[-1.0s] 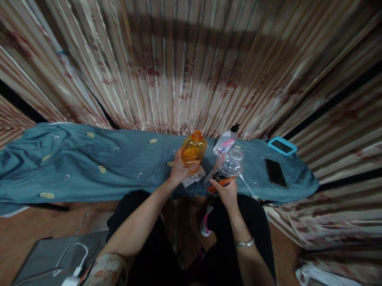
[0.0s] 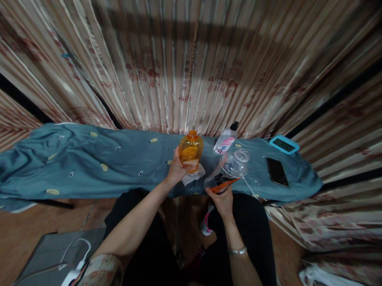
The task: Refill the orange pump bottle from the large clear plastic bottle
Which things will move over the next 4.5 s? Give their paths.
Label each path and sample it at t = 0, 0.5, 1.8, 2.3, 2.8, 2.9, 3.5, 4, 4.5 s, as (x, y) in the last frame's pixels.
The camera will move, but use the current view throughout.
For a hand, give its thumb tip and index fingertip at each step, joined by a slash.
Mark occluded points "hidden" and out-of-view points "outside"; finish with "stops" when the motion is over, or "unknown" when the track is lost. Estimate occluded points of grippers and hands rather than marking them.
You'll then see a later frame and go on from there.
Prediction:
large clear plastic bottle with orange label: (226, 173) (228, 175) (231, 206) (240, 195) (234, 192) (232, 187) (237, 185) (241, 186) (253, 190)
left hand: (194, 166)/(184, 146) (196, 165)/(177, 143) (249, 252)/(217, 181) unknown
right hand: (215, 182)/(219, 180) (214, 185)/(219, 183) (241, 224)/(224, 222) (253, 214)/(230, 201) (253, 214)/(233, 200) (250, 209)/(237, 197) (257, 201)/(247, 195) (264, 200)/(255, 193) (277, 215)/(273, 197)

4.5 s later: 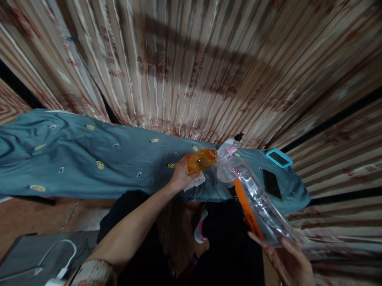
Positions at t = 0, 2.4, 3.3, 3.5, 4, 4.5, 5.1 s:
large clear plastic bottle with orange label: (254, 202) (264, 207) (269, 209) stops
right hand: (279, 230)/(271, 210) (286, 243)/(284, 220) (286, 244)/(289, 229) (287, 244)/(288, 222) (288, 242)/(294, 219) (288, 244)/(294, 220) (291, 240)/(295, 218)

